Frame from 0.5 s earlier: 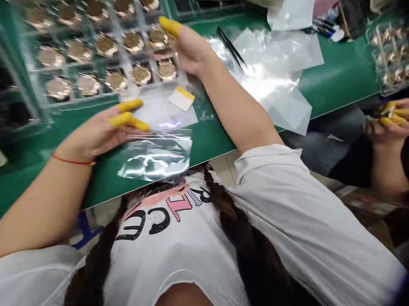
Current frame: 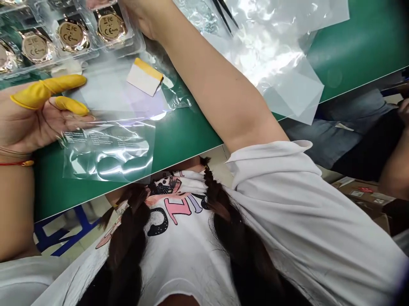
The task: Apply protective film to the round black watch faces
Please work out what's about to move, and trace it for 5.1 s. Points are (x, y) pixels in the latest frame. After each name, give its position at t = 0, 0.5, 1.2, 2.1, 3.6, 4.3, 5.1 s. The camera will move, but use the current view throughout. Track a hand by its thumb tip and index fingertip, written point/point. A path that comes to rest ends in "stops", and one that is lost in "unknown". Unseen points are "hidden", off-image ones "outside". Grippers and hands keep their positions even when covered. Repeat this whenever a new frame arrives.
rose-gold watch with round black face: (72, 36) (72, 36) (72, 36) (40, 116) hidden (58, 132) (44, 125)
small white wiping cloth: (67, 69) (67, 69) (67, 69) hidden (75, 98) (31, 131) (32, 93)
clear sheet of printed protective films: (120, 160) (115, 169) (103, 168) (59, 142) hidden (73, 166) (57, 163)

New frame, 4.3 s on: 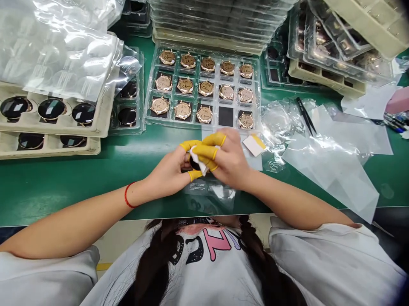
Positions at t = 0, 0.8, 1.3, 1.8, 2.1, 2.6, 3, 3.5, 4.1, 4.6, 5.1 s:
rose-gold watch with round black face: (196, 160) (196, 155) (195, 154) (198, 159) (196, 156) (195, 153) (200, 162) (195, 154) (189, 151) (193, 154) (202, 162)
small white wiping cloth: (199, 160) (218, 144) (204, 161) (196, 160) (192, 170) (216, 156) (202, 157) (207, 155) (211, 145) stops
clear sheet of printed protective films: (210, 190) (207, 186) (205, 188) (204, 191) (205, 192) (206, 187) (209, 191) (205, 189) (208, 178) (209, 181) (212, 194)
round protective film with white text: hidden hidden hidden hidden hidden hidden hidden hidden hidden (218, 149) (204, 162)
left hand: (205, 174)/(203, 150) (207, 168)/(197, 145) (203, 168)/(197, 144) (205, 172)/(201, 148) (205, 172)/(199, 146) (207, 169)/(197, 144) (208, 175)/(204, 150) (204, 167)/(197, 144) (202, 162)/(192, 140) (203, 168)/(196, 142) (208, 175)/(206, 151)
right hand: (200, 159)/(191, 158) (220, 137)/(215, 136) (207, 160)/(197, 158) (202, 162)/(196, 154) (201, 171)/(192, 170) (217, 150)/(210, 150) (210, 155)/(199, 155) (211, 153)/(203, 153) (212, 154)/(209, 152) (217, 146)/(219, 147) (207, 156)/(211, 157)

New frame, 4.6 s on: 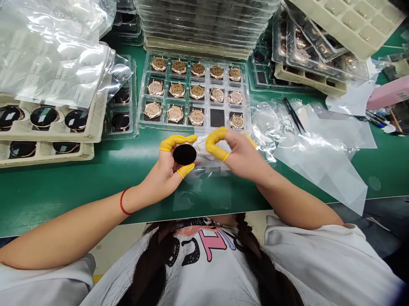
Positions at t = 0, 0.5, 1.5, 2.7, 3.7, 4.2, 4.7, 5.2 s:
rose-gold watch with round black face: (185, 155) (195, 163) (194, 162) (192, 158) (193, 160) (194, 162) (193, 161) (194, 159)
white scraper card with yellow edge: (251, 143) (251, 143) (251, 143) (246, 144) (197, 164) (193, 169) (195, 149) (225, 149)
clear sheet of printed protective films: (201, 180) (206, 194) (206, 193) (205, 190) (194, 186) (195, 188) (203, 190) (205, 192)
round protective film with white text: (208, 150) (196, 162) (194, 162) (193, 158) (194, 160) (194, 162) (194, 161) (194, 158)
left hand: (195, 168)/(187, 143) (200, 175)/(198, 152) (200, 175)/(197, 153) (200, 170)/(194, 150) (199, 171)/(193, 152) (198, 174)/(195, 152) (200, 173)/(195, 153) (203, 171)/(197, 149)
right hand: (208, 146)/(210, 148) (197, 156)/(202, 158) (197, 154)/(202, 157) (242, 150)/(253, 146) (199, 168)/(195, 165) (199, 170)/(198, 170) (202, 152)/(199, 152) (226, 146)/(225, 140)

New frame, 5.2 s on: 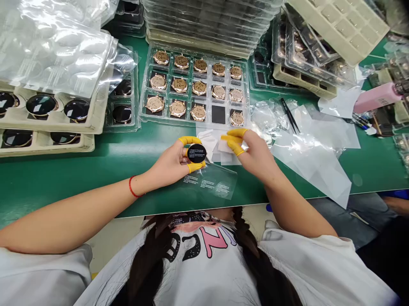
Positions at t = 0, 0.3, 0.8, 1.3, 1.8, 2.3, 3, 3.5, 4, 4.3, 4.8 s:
rose-gold watch with round black face: (196, 153) (197, 155) (216, 109) (218, 115) stops
rose-gold watch with round black face: (198, 113) (198, 113) (198, 113) (195, 141) (196, 155) (195, 152) (193, 154) (190, 158) (192, 155) (195, 151) (172, 126)
small white wiping cloth: (208, 141) (208, 141) (208, 141) (208, 141) hidden hidden (204, 141) (188, 154) (191, 148) (201, 134) (198, 132)
clear sheet of printed protective films: (207, 185) (206, 188) (206, 185) (205, 182) (212, 185) (210, 185) (210, 179) (207, 179) (207, 178) (211, 177) (204, 137)
round protective film with white text: (196, 153) (197, 155) (208, 134) (218, 115) stops
left hand: (205, 165)/(200, 144) (204, 167)/(202, 143) (202, 165)/(203, 150) (189, 138)/(195, 142) (209, 166)/(200, 132) (210, 165)/(201, 144) (201, 166)/(195, 146) (201, 168)/(196, 151) (200, 165)/(195, 144) (205, 163)/(194, 143) (188, 138)/(172, 113)
right hand: (228, 141)/(227, 136) (205, 147)/(200, 133) (203, 109)/(204, 106) (204, 138)/(204, 137) (201, 149)/(196, 150) (210, 147)/(200, 151) (203, 142)/(202, 141) (191, 156)/(188, 155) (195, 150)/(191, 148) (203, 135)/(202, 133) (225, 146)/(220, 122)

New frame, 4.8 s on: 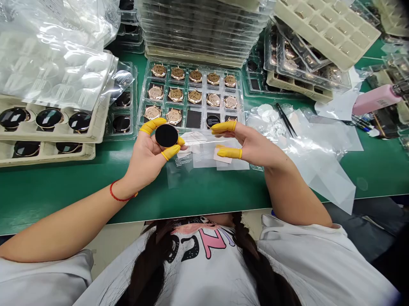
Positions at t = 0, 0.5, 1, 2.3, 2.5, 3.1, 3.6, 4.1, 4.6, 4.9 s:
rose-gold watch with round black face: (166, 135) (171, 139) (175, 142) (193, 160) stops
white scraper card with yellow edge: (223, 156) (223, 156) (223, 156) hidden hidden (222, 154) (212, 151) (198, 144) (192, 163) (196, 170)
clear sheet of printed protective films: (197, 144) (199, 144) (195, 156) (196, 188) (196, 188) (196, 187) (198, 177) (200, 176) (202, 173) (203, 171)
round protective film with white text: hidden hidden (215, 140) (192, 160) stops
left hand: (181, 146)/(166, 123) (186, 154)/(170, 127) (188, 156)/(175, 132) (199, 170)/(195, 149) (199, 171)/(196, 149) (200, 170)/(194, 150) (200, 170)/(195, 149) (201, 169)/(196, 147) (202, 170)/(199, 148) (199, 173)/(197, 148)
right hand: (218, 153)/(212, 130) (215, 144)/(211, 128) (221, 141)/(224, 142) (195, 153)/(199, 154) (196, 153)/(199, 155) (222, 157)/(224, 148) (212, 156)/(214, 155) (201, 146)/(203, 150) (203, 162)/(197, 164) (206, 170)/(197, 172)

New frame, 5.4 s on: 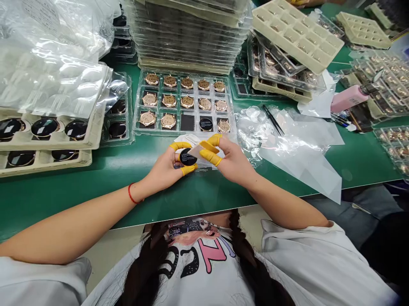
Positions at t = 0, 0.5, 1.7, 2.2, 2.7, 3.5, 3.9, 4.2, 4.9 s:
rose-gold watch with round black face: (188, 156) (189, 158) (188, 136) hidden hidden (187, 122) stops
rose-gold watch with round black face: (168, 122) (168, 122) (168, 122) (168, 122) (166, 120) (183, 157) (181, 160) (183, 158) (184, 157)
white scraper card with yellow edge: (201, 150) (188, 164) hidden hidden hidden (223, 145) stops
round protective film with white text: (188, 156) (189, 158) (188, 136) hidden hidden (187, 122) stops
left hand: (198, 167)/(191, 148) (196, 170)/(192, 150) (195, 169)/(187, 140) (190, 171)/(195, 155) (188, 156)/(188, 147) (192, 166)/(186, 141) (194, 168)/(190, 150) (193, 167)/(187, 148) (193, 168)/(185, 149)
right hand: (200, 152)/(202, 153) (199, 165)/(195, 166) (189, 129)/(185, 121) (171, 119)/(167, 123) (160, 114)/(163, 118) (188, 153)/(186, 147) (187, 160)/(184, 162) (203, 143)/(199, 143) (191, 142)/(189, 142)

